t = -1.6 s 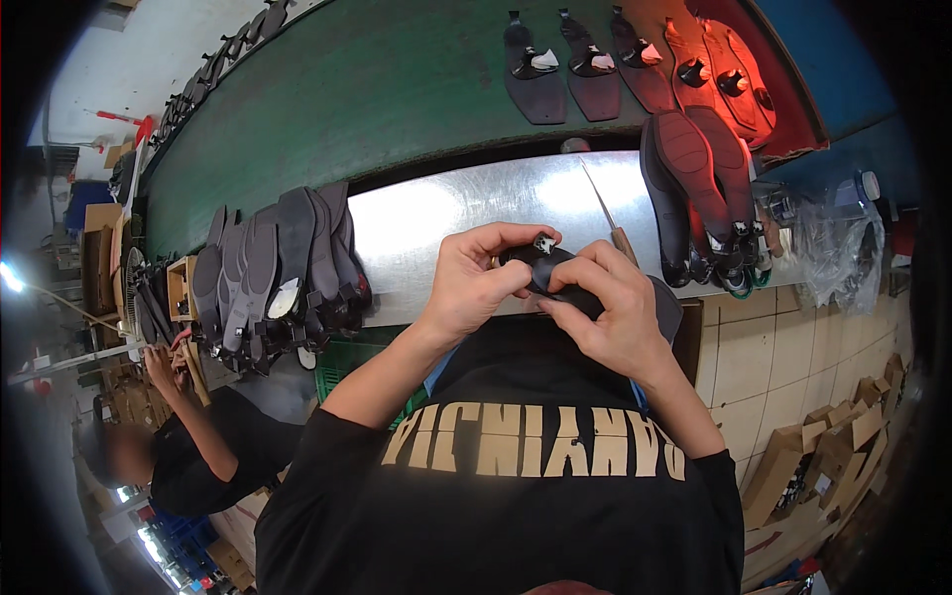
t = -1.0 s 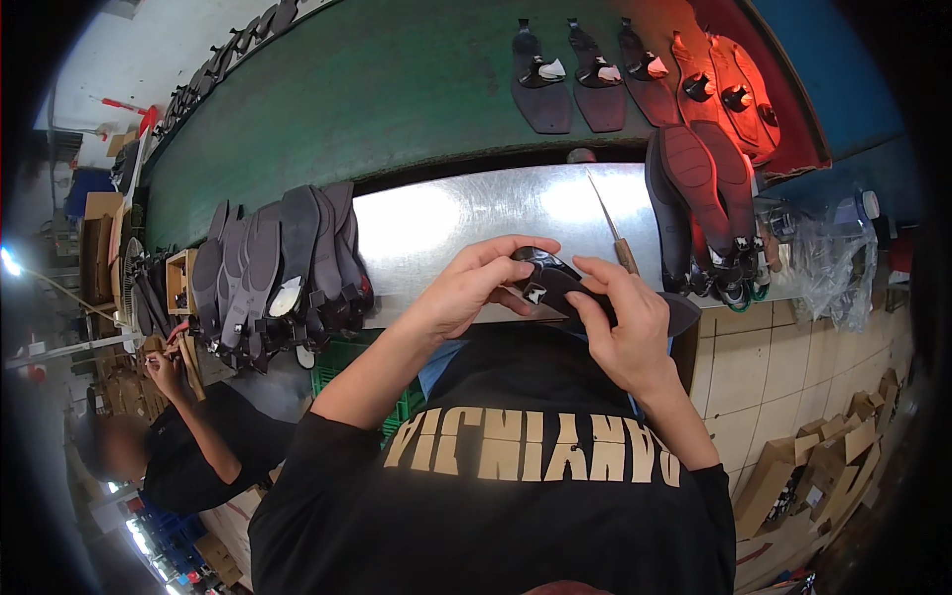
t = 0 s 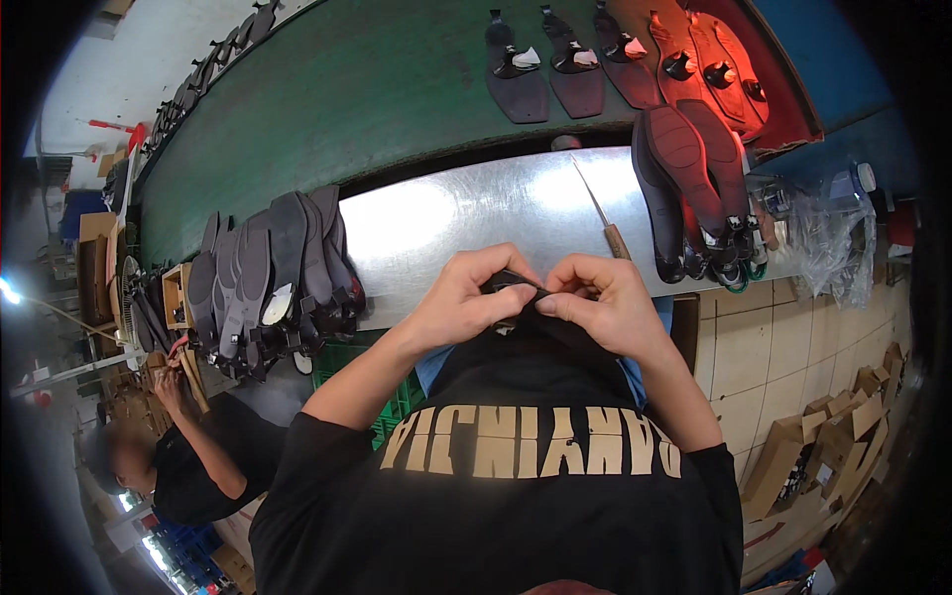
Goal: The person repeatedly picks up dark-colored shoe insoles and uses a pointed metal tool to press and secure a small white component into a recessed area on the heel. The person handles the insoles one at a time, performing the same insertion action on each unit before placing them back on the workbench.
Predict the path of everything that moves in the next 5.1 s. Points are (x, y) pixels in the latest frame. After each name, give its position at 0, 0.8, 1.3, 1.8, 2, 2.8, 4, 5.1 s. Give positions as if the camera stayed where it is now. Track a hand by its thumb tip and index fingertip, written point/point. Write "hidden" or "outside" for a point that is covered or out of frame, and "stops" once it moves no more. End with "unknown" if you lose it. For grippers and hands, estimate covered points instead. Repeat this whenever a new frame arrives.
dark shoe sole with attached heel: (530, 302) (519, 184) (558, 174) (588, 206) (588, 226) (491, 119) (527, 184) (539, 187)
wooden-handled metal awl: (605, 223) (558, 256) (527, 277) (519, 291) (521, 285) (517, 265) (566, 218) (571, 230)
left hand: (527, 290)/(529, 287) (464, 227)/(489, 230) (497, 219)/(510, 230) (441, 202)/(507, 227) (426, 207)/(506, 237) (420, 181)/(479, 215) (510, 197)/(538, 225) (518, 210)/(548, 224)
right hand: (545, 302)/(553, 296) (568, 274)/(553, 236) (544, 289)/(542, 244) (539, 295)/(531, 255) (537, 290)/(526, 260) (547, 292)/(537, 283) (553, 241)/(545, 240) (548, 259)/(557, 260)

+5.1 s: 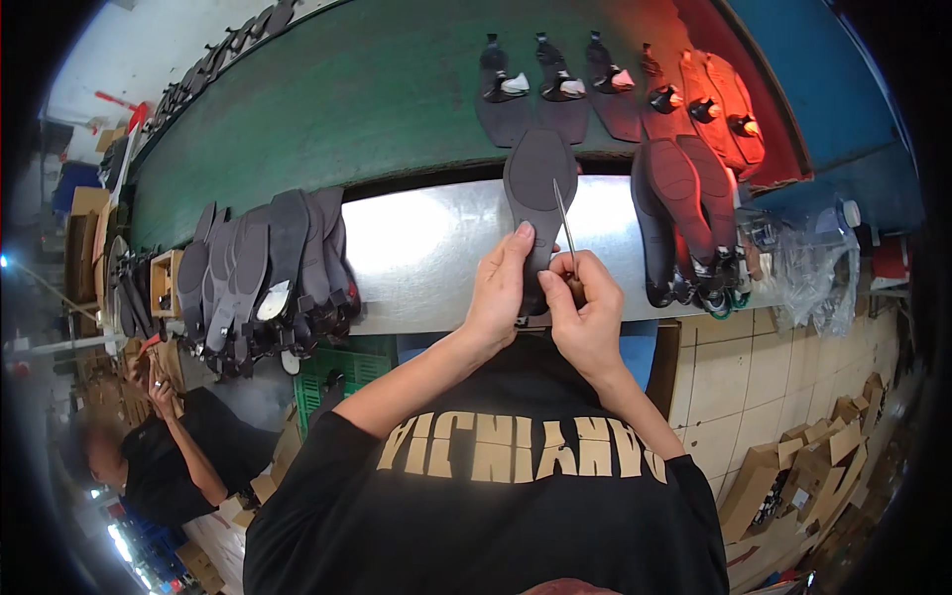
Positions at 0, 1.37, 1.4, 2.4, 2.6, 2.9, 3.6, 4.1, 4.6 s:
stack of dark shoe soles: (684, 213) (664, 191) (663, 188) (778, 408) (729, 418) (678, 422) hidden hidden hidden
wooden-handled metal awl: (571, 250) (739, 212) (741, 213) (806, 443) (754, 441) (701, 437) (737, 390) (669, 213) (665, 232)
dark square-toed shoe sole: (503, 101) (503, 101) (503, 101) (503, 101) (503, 101) (503, 101) (503, 101) (481, 112) (497, 124)
glossy black shoe heel: (504, 85) (504, 85) (504, 85) (504, 85) (504, 85) (504, 85) (504, 85) (473, 88) (485, 89)
left hand: (519, 229)/(545, 244) (635, 173)/(634, 192) (629, 169)/(630, 187) (734, 410)/(797, 332) (735, 366)/(776, 306) (695, 349)/(716, 299) (461, 121)/(458, 104) (480, 94)/(468, 84) (478, 104)/(472, 82)
right hand: (545, 277)/(553, 278) (681, 214)/(687, 207) (678, 217)/(685, 208) (748, 410)/(770, 388) (724, 420)/(734, 414) (673, 424)/(669, 428) (734, 349)/(743, 329) (660, 240)/(663, 215) (643, 243)/(646, 221)

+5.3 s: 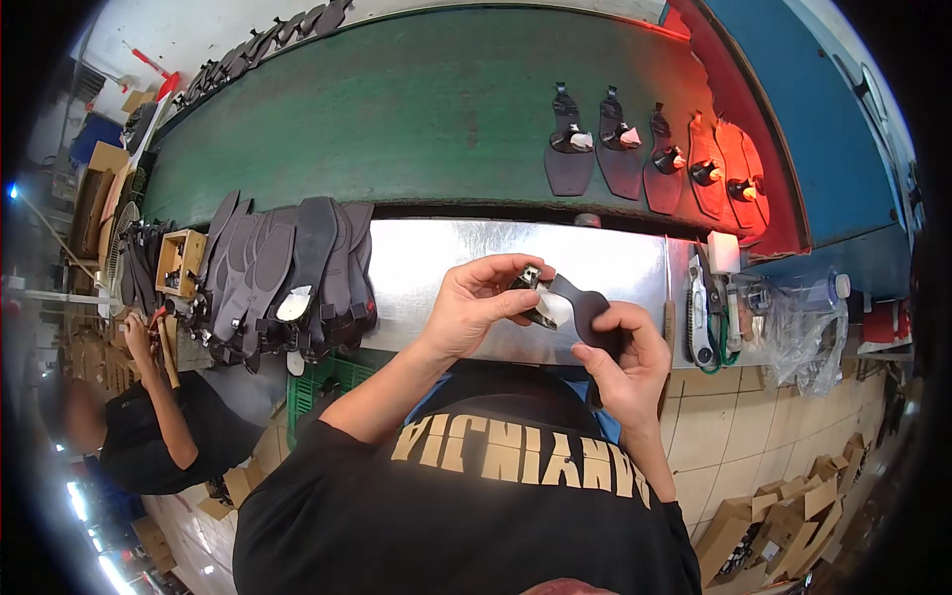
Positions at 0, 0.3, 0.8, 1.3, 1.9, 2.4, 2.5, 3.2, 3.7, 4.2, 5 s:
dark square-toed shoe sole: (588, 317) (586, 324) (582, 327) (585, 332) (581, 344) (574, 355) (573, 356) (578, 352) (573, 356) (578, 344) (560, 355)
glossy black shoe heel: (540, 299) (539, 303) (539, 302) (538, 306) (542, 314) (541, 334) (541, 336) (547, 321) (546, 323) (542, 318) (523, 340)
left hand: (529, 297)/(537, 265) (531, 305)/(539, 273) (532, 312)/(540, 279) (533, 318)/(541, 284) (525, 330)/(543, 294) (510, 335)/(542, 320) (509, 336)/(544, 322) (522, 329)/(552, 296) (526, 331)/(554, 301) (528, 311)/(550, 284) (534, 329)/(538, 325)

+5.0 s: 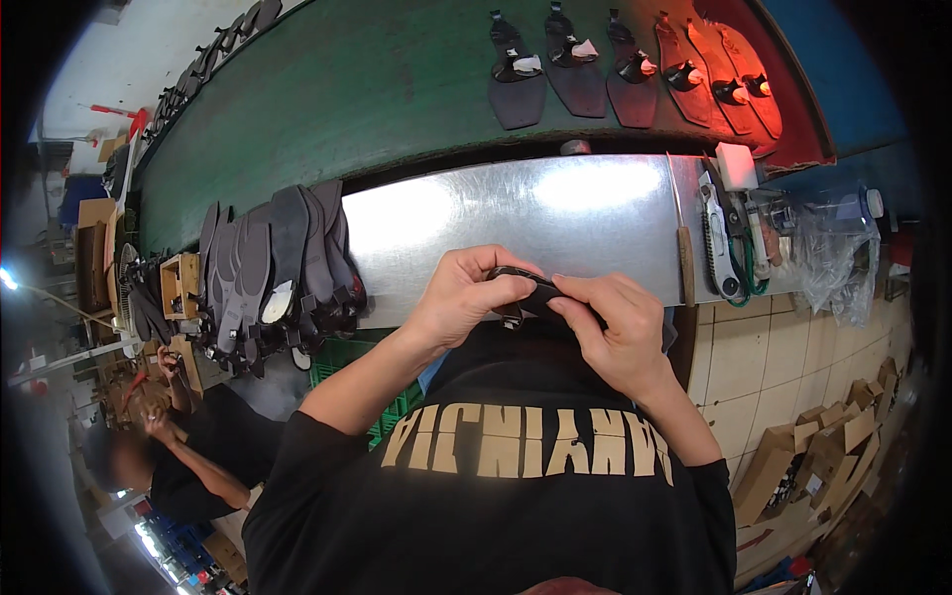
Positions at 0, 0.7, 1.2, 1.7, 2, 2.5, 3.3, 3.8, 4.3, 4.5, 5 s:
wooden-handled metal awl: (681, 229) (679, 206) (591, 310) (562, 268) (581, 275) (579, 268) (556, 269) (523, 300) (570, 264) (583, 258) (610, 251)
dark square-toed shoe sole: (562, 306) (541, 222) (571, 195) (604, 187) (596, 215) (615, 238) (461, 148) (503, 139) (513, 164) (507, 169) (528, 190)
glossy black shoe heel: (515, 297) (459, 258) (498, 267) (518, 273) (517, 271) (512, 263) (515, 267) (521, 261) (558, 247) (569, 246) (555, 268)
left hand: (526, 283)/(532, 276) (458, 239)/(475, 225) (496, 229)/(523, 236) (519, 224)/(535, 233) (508, 214)/(531, 231) (475, 194)/(525, 238) (479, 184)/(518, 216) (464, 176)/(523, 215) (517, 193)/(545, 175) (544, 227)/(543, 183) (535, 242)/(558, 212)
right hand: (562, 302)/(567, 286) (666, 218)/(677, 190) (602, 287)/(595, 246) (568, 287)/(565, 250) (577, 288)/(563, 254) (582, 278)/(563, 262) (568, 286)/(567, 281) (538, 319)/(538, 318) (575, 264)/(563, 220) (588, 258)/(571, 216) (574, 268)/(574, 232)

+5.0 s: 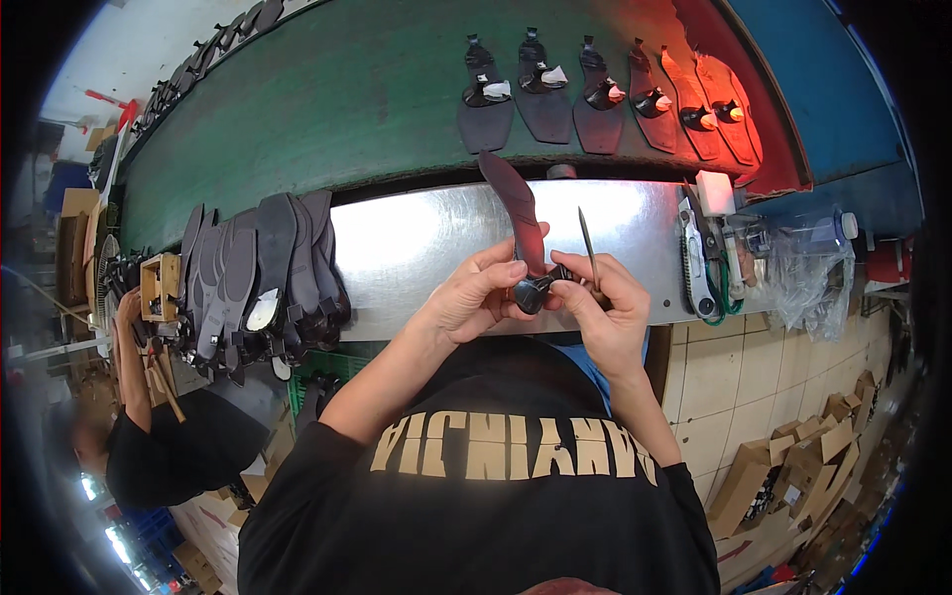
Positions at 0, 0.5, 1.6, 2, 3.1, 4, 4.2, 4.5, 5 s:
wooden-handled metal awl: (595, 272) (580, 284) (657, 289) (713, 260) (602, 237) (608, 253) stops
dark square-toed shoe sole: (518, 211) (466, 186) (572, 189) (656, 215) stops
glossy black shoe heel: (541, 287) (539, 269) (632, 284) (674, 295) stops
dark square-toed shoe sole: (485, 109) (485, 109) (485, 109) (485, 109) (621, 282) (564, 301) stops
glossy black shoe heel: (486, 91) (486, 91) (486, 91) (486, 91) (533, 260) (497, 276) (497, 277) (499, 278) (506, 281)
left hand: (524, 262)/(545, 233) (523, 275)/(519, 221) (567, 297)/(563, 233) (476, 97)/(456, 78) (519, 261)/(531, 236) (500, 293)/(507, 255) stops
right hand: (560, 287)/(561, 253) (579, 296)/(573, 253) (629, 279)/(632, 270) (699, 288)/(713, 255) (665, 258)/(647, 227) (553, 328)/(563, 277) (555, 330)/(562, 279) (555, 328)/(563, 278) (565, 326)/(572, 277)

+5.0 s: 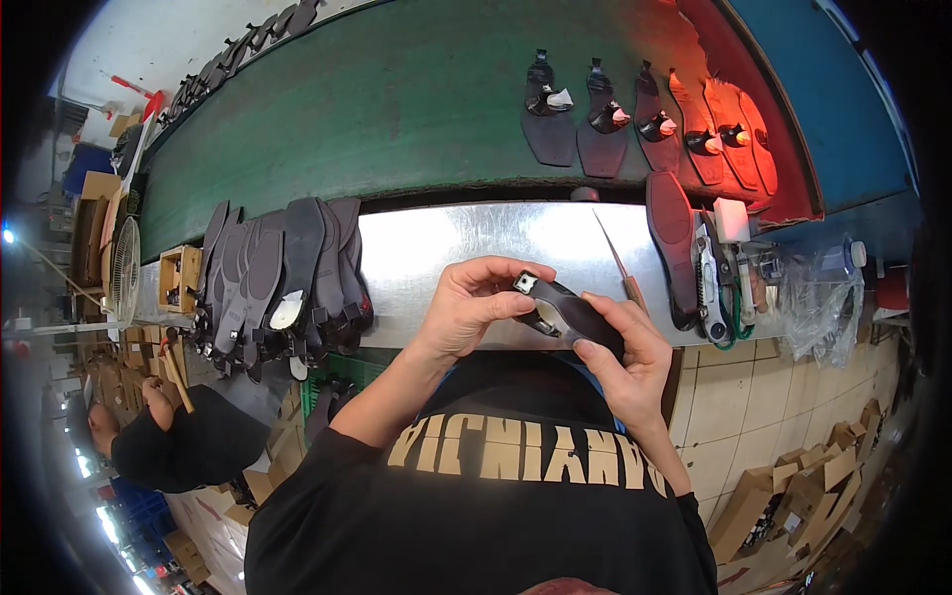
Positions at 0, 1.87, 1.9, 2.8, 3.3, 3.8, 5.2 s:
dark square-toed shoe sole: (586, 320) (586, 345) (586, 345) (591, 339) (588, 338) (590, 337) (529, 248)
glossy black shoe heel: (534, 297) (539, 323) (539, 323) (541, 311) (540, 306) (530, 320) (465, 299)
left hand: (523, 307)/(533, 274) (517, 330)/(540, 306) (516, 330)/(540, 308) (523, 319)/(547, 287) (525, 313)/(547, 283) (521, 306)/(546, 287) (462, 277)/(477, 265)
right hand: (581, 343)/(590, 296) (569, 356)/(574, 315) (568, 355)/(573, 314) (556, 350)/(555, 330) (551, 350)/(559, 332) (570, 334)/(574, 309) (621, 279)/(627, 250)

